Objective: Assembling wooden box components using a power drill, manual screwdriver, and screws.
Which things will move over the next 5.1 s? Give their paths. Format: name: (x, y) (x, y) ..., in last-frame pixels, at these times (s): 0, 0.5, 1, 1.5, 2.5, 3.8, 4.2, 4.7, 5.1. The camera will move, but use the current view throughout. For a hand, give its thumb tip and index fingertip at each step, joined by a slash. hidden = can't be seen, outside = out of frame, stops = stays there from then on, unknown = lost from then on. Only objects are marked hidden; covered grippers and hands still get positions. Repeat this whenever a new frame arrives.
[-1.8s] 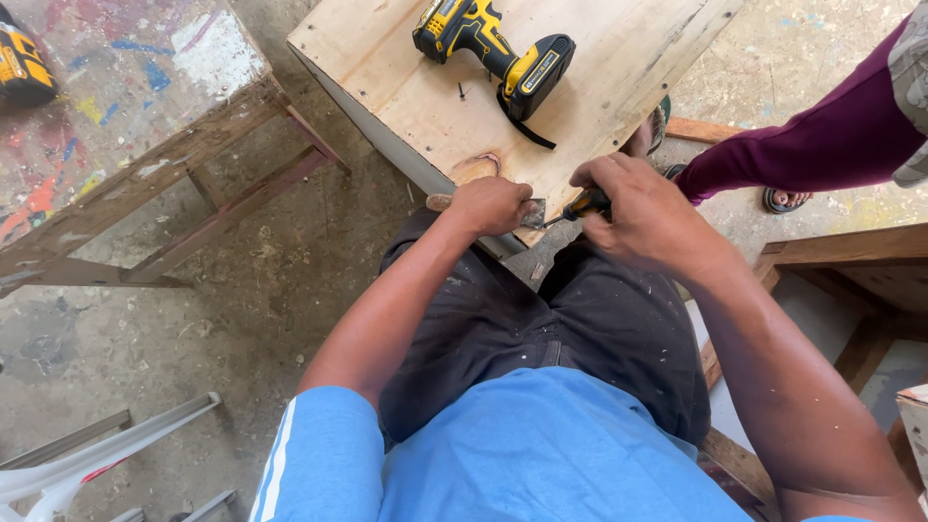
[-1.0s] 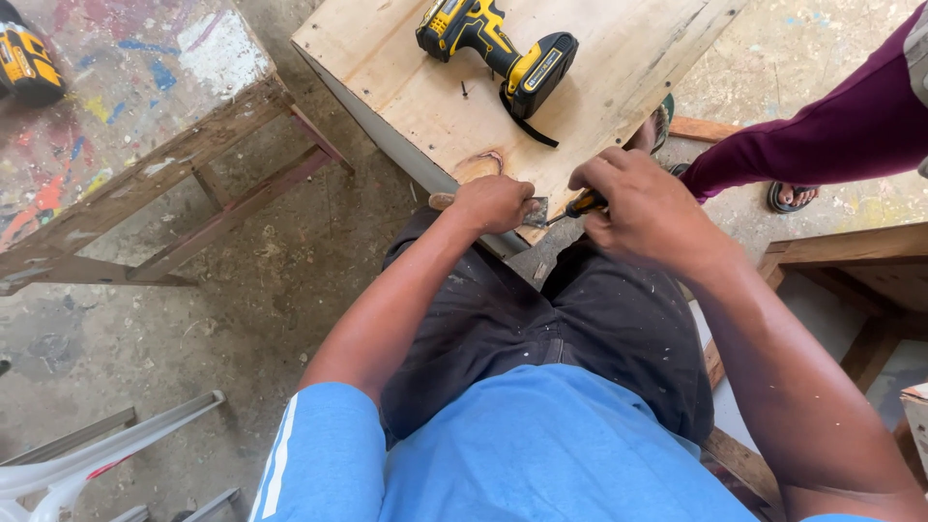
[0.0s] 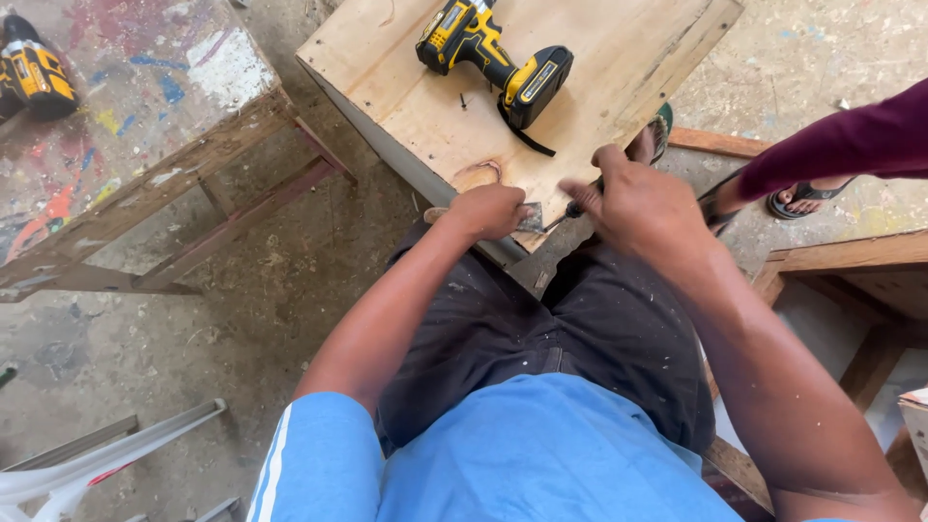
yellow and black screwdriver: (580, 206) (588, 206) (632, 208) (729, 163) (589, 69) stops
wooden-handled putty knife: (499, 218) (535, 227) (539, 236) (519, 228) (522, 242) (527, 189) (429, 126) (429, 105) (424, 98)
left hand: (530, 210)/(519, 210) (547, 238)/(541, 221) (534, 237)/(537, 238) (527, 230)/(536, 234) (549, 239)/(548, 237) (541, 200)/(531, 197) (438, 98)/(438, 103) (413, 45)/(398, 82) (401, 102)/(404, 105)
right hand: (562, 182)/(600, 168) (603, 214)/(579, 201) (681, 205)/(659, 186) (767, 185)/(752, 207) (605, 102)/(620, 73) (659, 181)/(664, 180) (639, 192)/(646, 189) (640, 189)/(647, 185) (635, 185)/(644, 179)

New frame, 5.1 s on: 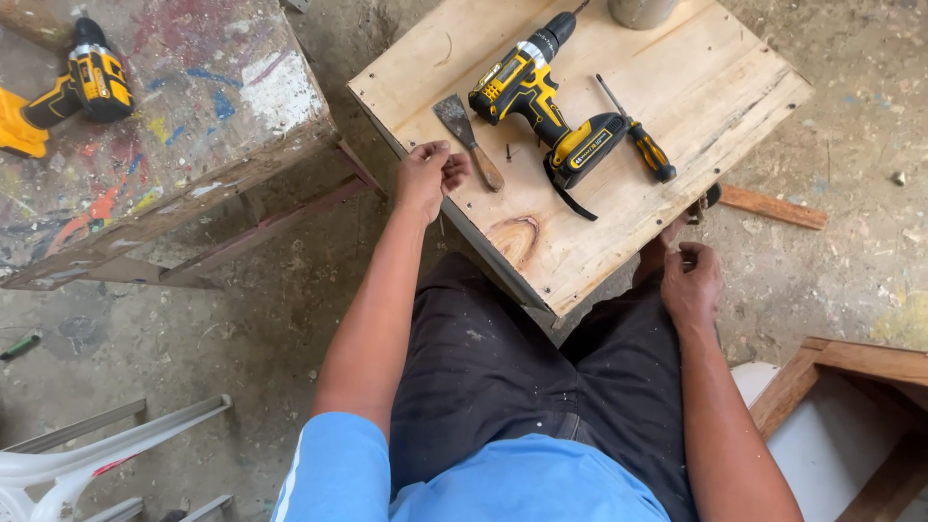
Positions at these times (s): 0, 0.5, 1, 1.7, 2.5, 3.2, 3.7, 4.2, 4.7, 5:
paint-stained tin can: (642, 9) (642, 9) (642, 9) outside (624, 150) (552, 258) (553, 256) (549, 242) (542, 237) (547, 248)
left hand: (446, 144)/(448, 147) (495, 141)/(461, 135) (465, 150)/(466, 144) outside/(637, 7) (570, 184)/(558, 120) (528, 298)/(502, 244) (523, 292)/(502, 240) (532, 293)/(507, 237) (532, 288)/(502, 239) (523, 280)/(502, 239)
right hand: (674, 250)/(684, 245) (679, 259)/(688, 255) (669, 272)/(677, 268) (671, 252)/(674, 249) (733, 226)/(727, 229) (615, 304)/(619, 293) (553, 329)/(541, 312) (551, 277)/(547, 279) (540, 271)/(543, 280) (567, 232)/(558, 227)

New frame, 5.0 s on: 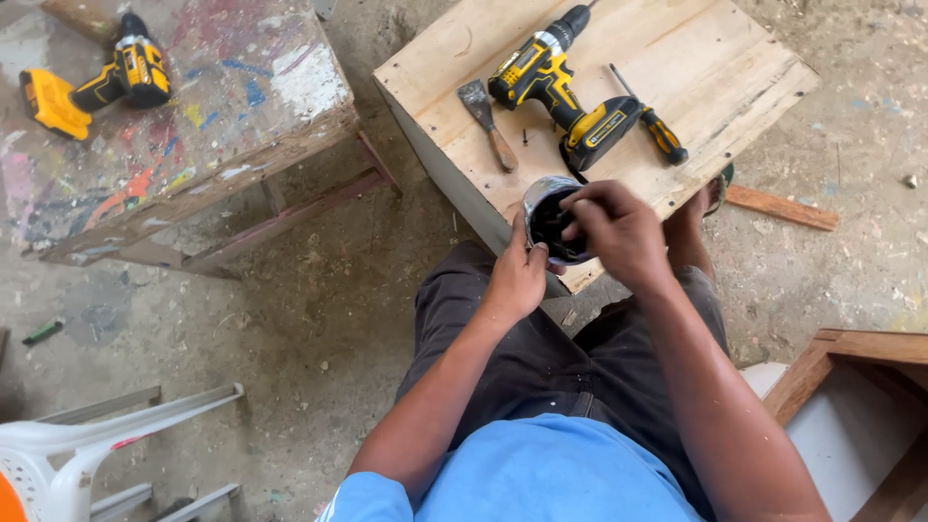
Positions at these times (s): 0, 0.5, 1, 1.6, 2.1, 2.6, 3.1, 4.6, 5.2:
yellow and black cordless drill with strap: (557, 93) (557, 93) (557, 93) (557, 93) (546, 79) (608, 65) (758, 369) (719, 394) (701, 370)
paint-stained tin can: (560, 220) (573, 141) (676, 36) stops
small dark screw: hidden (723, 213) (756, 248) (646, 190) (625, 202) (603, 214) (582, 226) (606, 292) (592, 278)
left hand: (537, 246)/(517, 211) (534, 143)/(543, 145) outside/(635, 7) (659, 171)/(658, 171) (507, 242)/(506, 229) (485, 249)/(482, 238) (579, 211)/(579, 207) (603, 289)/(616, 284) (590, 281)/(606, 279)
right hand: (580, 202)/(571, 197) (730, 222)/(729, 190) (756, 260)/(765, 229) (656, 193)/(668, 185) (550, 104)/(566, 65) (593, 104)/(623, 34) (711, 362)/(716, 349) (691, 413)/(696, 377) (670, 386)/(678, 350)

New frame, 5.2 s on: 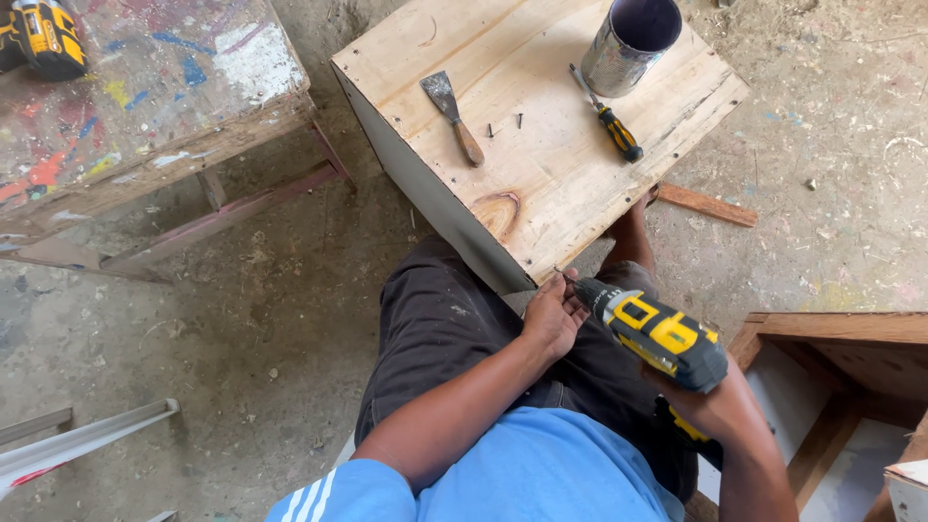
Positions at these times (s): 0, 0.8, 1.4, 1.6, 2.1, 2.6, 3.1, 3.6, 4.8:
yellow and black cordless drill with strap: (670, 355) (636, 250) (630, 255) (630, 256) (628, 251) (629, 259) (623, 257) (627, 249) (687, 223)
left hand: (558, 275)/(573, 273) (609, 283)/(570, 267) (560, 294)/(532, 279) (554, 295)/(528, 281) (549, 295)/(527, 283) (550, 294)/(533, 284) (540, 295)/(528, 286) (531, 291)/(524, 284) (586, 246)/(596, 248)
right hand: (641, 372)/(646, 338) (638, 285)/(644, 279) (638, 288)/(643, 283) (634, 283)/(637, 275) (609, 274)/(625, 270) (627, 287)/(629, 261) (623, 285)/(623, 249) (627, 276)/(629, 263) (674, 267)/(657, 243)

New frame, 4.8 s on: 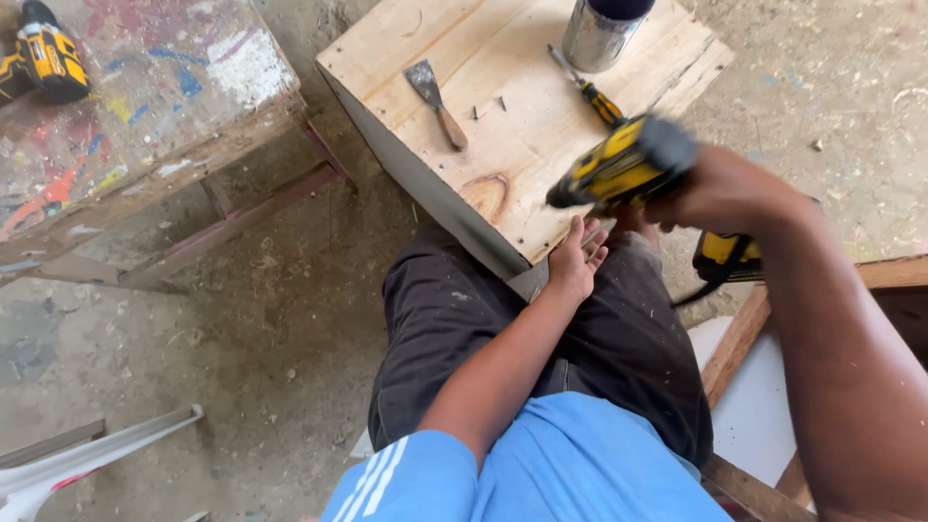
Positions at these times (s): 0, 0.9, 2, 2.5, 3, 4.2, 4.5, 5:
yellow and black cordless drill with strap: (652, 171) (726, 227) (717, 130) (720, 120) (711, 112) (698, 146) stops
left hand: (577, 219)/(588, 221) (499, 193)/(506, 202) (650, 118)/(643, 98) (751, 85)/(734, 65) (739, 92)/(713, 60) (727, 54)/(737, 68) (733, 53)/(741, 65) (730, 50)/(744, 58)
right hand: (652, 222)/(634, 201) (700, 222)/(699, 205) (691, 171)/(705, 133) (681, 153)/(714, 129) (691, 158)/(702, 127) (653, 167)/(663, 165) (656, 168)/(667, 164) (663, 166)/(669, 161)

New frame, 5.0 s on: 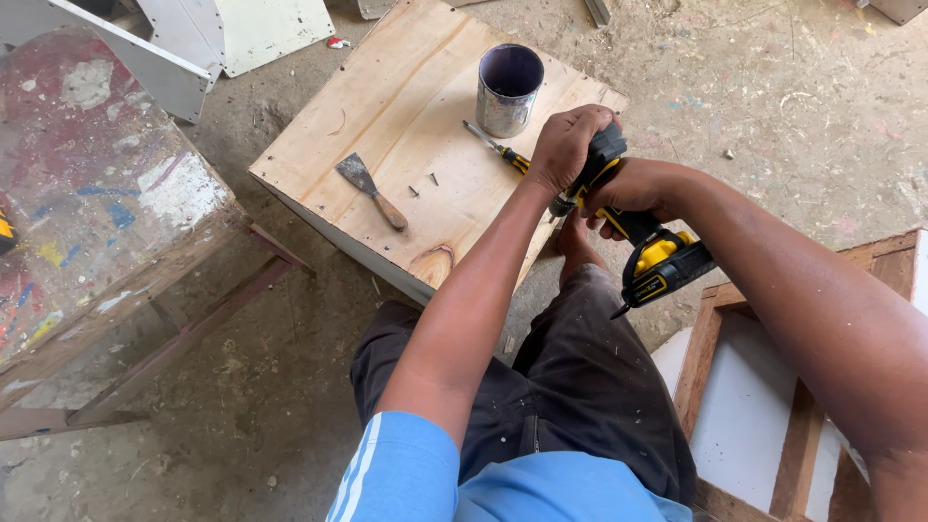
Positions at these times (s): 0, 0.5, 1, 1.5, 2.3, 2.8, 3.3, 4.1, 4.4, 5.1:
yellow and black cordless drill with strap: (612, 196) (611, 190) (614, 188) (623, 171) (521, 175) (417, 171) (424, 182) (418, 189) stops
wooden-handled putty knife: (373, 193) (373, 193) (373, 193) (373, 193) (373, 193) (367, 190) (344, 217) (626, 262) (595, 282) (562, 305)
plywood box: (436, 149) (436, 149) (436, 149) (436, 149) (436, 149) (436, 149) (436, 149) (444, 160) (436, 166) (432, 194)
left hand: (611, 115)/(625, 118) (610, 109)/(621, 115) (613, 109)/(624, 112) (486, 132)/(483, 131) (411, 192)/(402, 153) (402, 225)/(383, 219) (346, 226)/(340, 242) (509, 239)/(541, 243) (494, 257)/(518, 260) (515, 283)/(520, 288)
right hand: (581, 222)/(586, 214) (580, 221)/(588, 215) (583, 219)/(590, 212) (590, 188)/(593, 184) (485, 185)/(491, 154) (413, 191)/(408, 133) (432, 202)/(441, 174) (623, 215)/(619, 225) (563, 248)/(569, 254) (530, 284)/(540, 295)

